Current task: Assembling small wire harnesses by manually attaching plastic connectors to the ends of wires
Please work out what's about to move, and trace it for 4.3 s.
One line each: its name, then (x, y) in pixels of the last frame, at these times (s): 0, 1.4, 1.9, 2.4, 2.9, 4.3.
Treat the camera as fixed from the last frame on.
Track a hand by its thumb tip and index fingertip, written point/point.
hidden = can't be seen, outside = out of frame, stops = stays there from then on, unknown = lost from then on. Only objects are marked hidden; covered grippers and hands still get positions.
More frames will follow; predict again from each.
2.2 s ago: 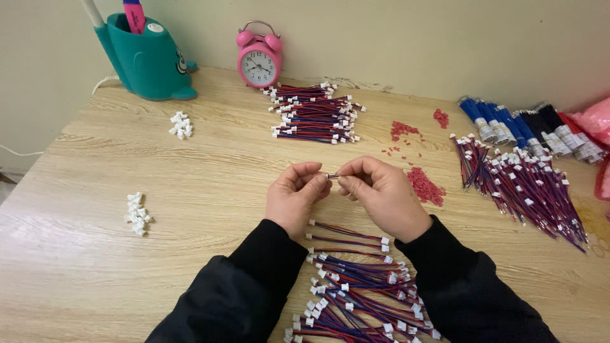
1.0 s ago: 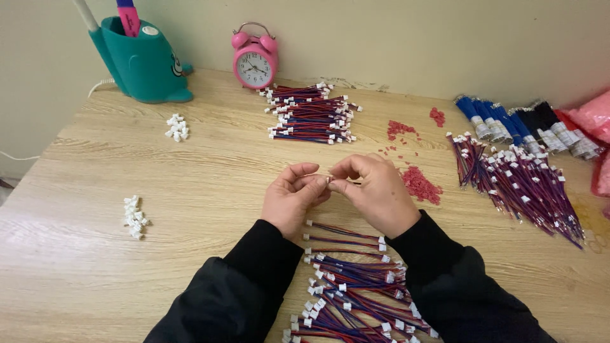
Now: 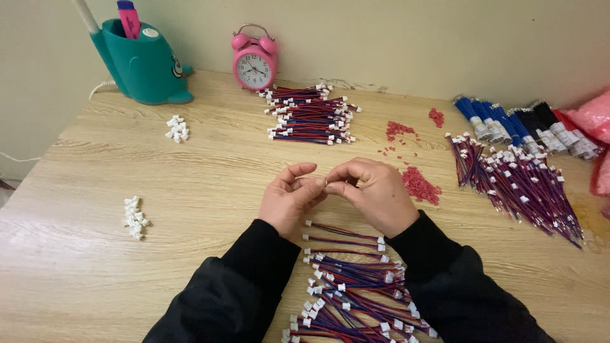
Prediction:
red and blue wire harness with white connectors: (343, 184) (345, 227) stops
red and blue wire harness with white connectors: hidden hidden hidden (336, 149) (327, 170) (340, 171)
red and blue wire harness with white connectors: hidden hidden (309, 147) (307, 164) stops
left hand: (323, 182)/(312, 167) (316, 195)/(317, 167) (314, 192)/(311, 166) (300, 166)/(298, 158) (308, 170)/(307, 167) (305, 171)/(304, 166)
right hand: (325, 185)/(326, 179) (323, 148)/(328, 139) (334, 144)/(337, 141) (376, 139)/(374, 149) (414, 142)/(406, 147) (384, 176)/(386, 169)

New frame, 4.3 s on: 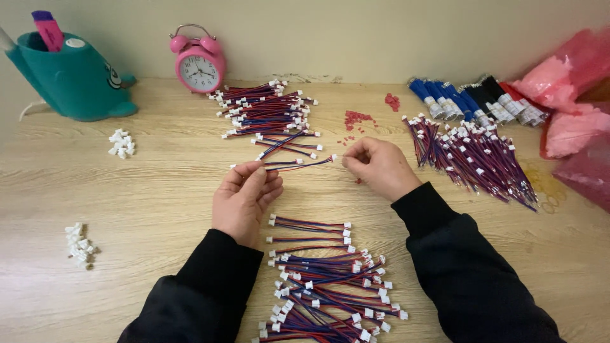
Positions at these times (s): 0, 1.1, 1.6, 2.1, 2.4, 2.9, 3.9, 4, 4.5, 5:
red and blue wire harness with white connectors: (299, 166) (300, 166) (301, 166) (297, 167) (299, 172) (302, 174) (302, 171) (305, 174) (317, 180) (315, 184)
left hand: (263, 170)/(261, 165) (264, 170)/(263, 166) (264, 171)/(263, 166) (270, 171)/(268, 166) (274, 173)/(272, 169) (276, 174)/(275, 168) (280, 178)/(275, 169) (284, 180)/(278, 169) (294, 184)/(285, 170) (291, 184)/(282, 168)
right hand: (345, 165)/(346, 158) (350, 166)/(350, 162) (345, 153)/(354, 159) (316, 158)/(315, 161) (305, 174)/(300, 166) (300, 185)/(299, 177) (295, 181)/(294, 174) (295, 180)/(292, 175) (296, 186)/(294, 174) (292, 188)/(291, 186)

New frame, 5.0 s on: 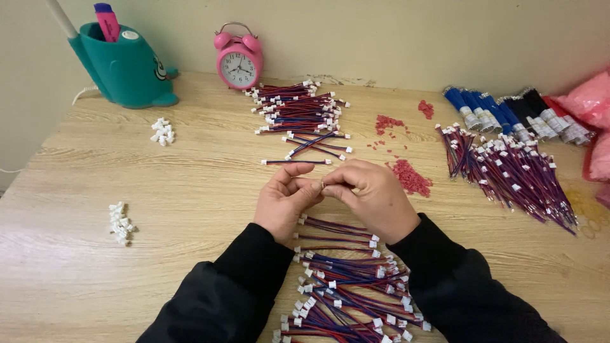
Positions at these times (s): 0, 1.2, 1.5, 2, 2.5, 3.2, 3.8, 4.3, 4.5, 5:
red and blue wire harness with white connectors: (343, 186) hidden hidden (388, 264) stops
red and blue wire harness with white connectors: (296, 162) (296, 162) (313, 163) (333, 170) (334, 167) (337, 168) (339, 167) (336, 174) stops
left hand: (319, 184)/(310, 168) (318, 198)/(323, 182) (301, 177)/(289, 166) (295, 172)/(299, 169) (298, 173)/(301, 168) (305, 173)/(307, 169) (309, 177)/(307, 168) (313, 179)/(307, 166) stops
right hand: (323, 187)/(321, 185) (315, 165)/(322, 156) (338, 167)/(344, 165) (389, 162)/(388, 157) (379, 188)/(385, 186) (356, 181)/(351, 176) (324, 182)/(322, 167) (324, 179)/(319, 175) (322, 180)/(317, 179) (316, 181)/(318, 178)

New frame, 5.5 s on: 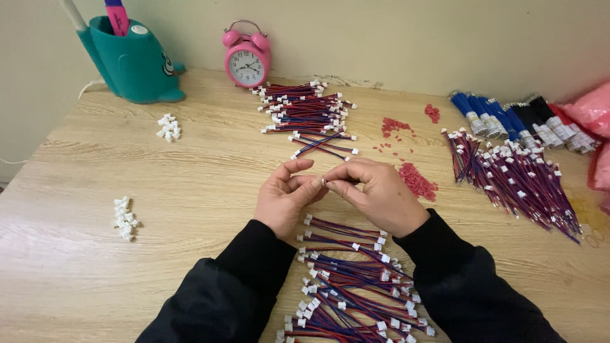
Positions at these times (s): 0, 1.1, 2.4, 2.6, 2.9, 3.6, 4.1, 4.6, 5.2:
red and blue wire harness with white connectors: (345, 182) (349, 187) (340, 235) stops
red and blue wire harness with white connectors: (317, 144) (317, 144) (317, 144) (316, 143) (316, 142) (344, 167) (345, 168) (347, 172) (347, 175)
left hand: (319, 180)/(311, 163) (328, 186)/(323, 166) (294, 181)/(301, 159) (291, 183)/(288, 155) (294, 178)/(287, 154) (313, 175)/(314, 169) stops
right hand: (330, 182)/(325, 180) (336, 191)/(330, 184) (336, 190)/(335, 188) (320, 147)/(319, 137) (319, 145)/(321, 139) (397, 178)/(397, 175) (395, 188)/(394, 184) (393, 186)/(394, 185) (387, 190)/(388, 186)

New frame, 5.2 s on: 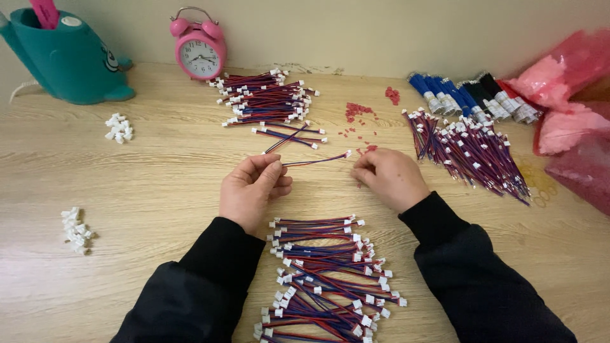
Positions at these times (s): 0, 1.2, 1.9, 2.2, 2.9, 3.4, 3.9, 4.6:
red and blue wire harness with white connectors: (315, 161) (298, 158) (310, 167) (306, 170) (307, 173) (310, 216) stops
red and blue wire harness with white connectors: (286, 139) (286, 139) (286, 139) (286, 139) (286, 139) (284, 142) (313, 162) (315, 152)
left hand: (278, 164)/(278, 158) (278, 162)/(278, 156) (286, 170)/(280, 154) (283, 171)/(278, 154) (289, 175)/(284, 152) (279, 175)/(283, 161) (284, 169)/(287, 164) (280, 166)/(283, 161)
right hand: (355, 173)/(357, 169) (293, 163)/(289, 153) (285, 174)/(288, 166) (285, 176)/(285, 173) (296, 179)/(292, 176) (277, 148)/(279, 142) (307, 163)/(308, 152) (353, 189)/(359, 186)

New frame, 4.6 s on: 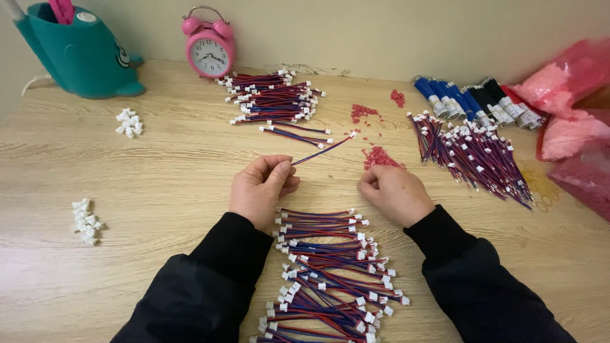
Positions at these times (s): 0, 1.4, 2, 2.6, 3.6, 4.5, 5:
red and blue wire harness with white connectors: (321, 152) (317, 153) (323, 158) (327, 157) (325, 167) (317, 144) (323, 161)
left hand: (287, 164)/(289, 160) (283, 162)/(286, 159) (292, 165)/(294, 162) (293, 166)/(289, 154) (298, 172)/(291, 155) (281, 167)/(284, 157) (287, 166)/(291, 161)
right hand: (358, 188)/(364, 186) (311, 175)/(310, 168) (310, 169)/(311, 162) (312, 170)/(306, 159) (304, 174)/(306, 170) (329, 182)/(328, 178) (323, 172)/(320, 158)

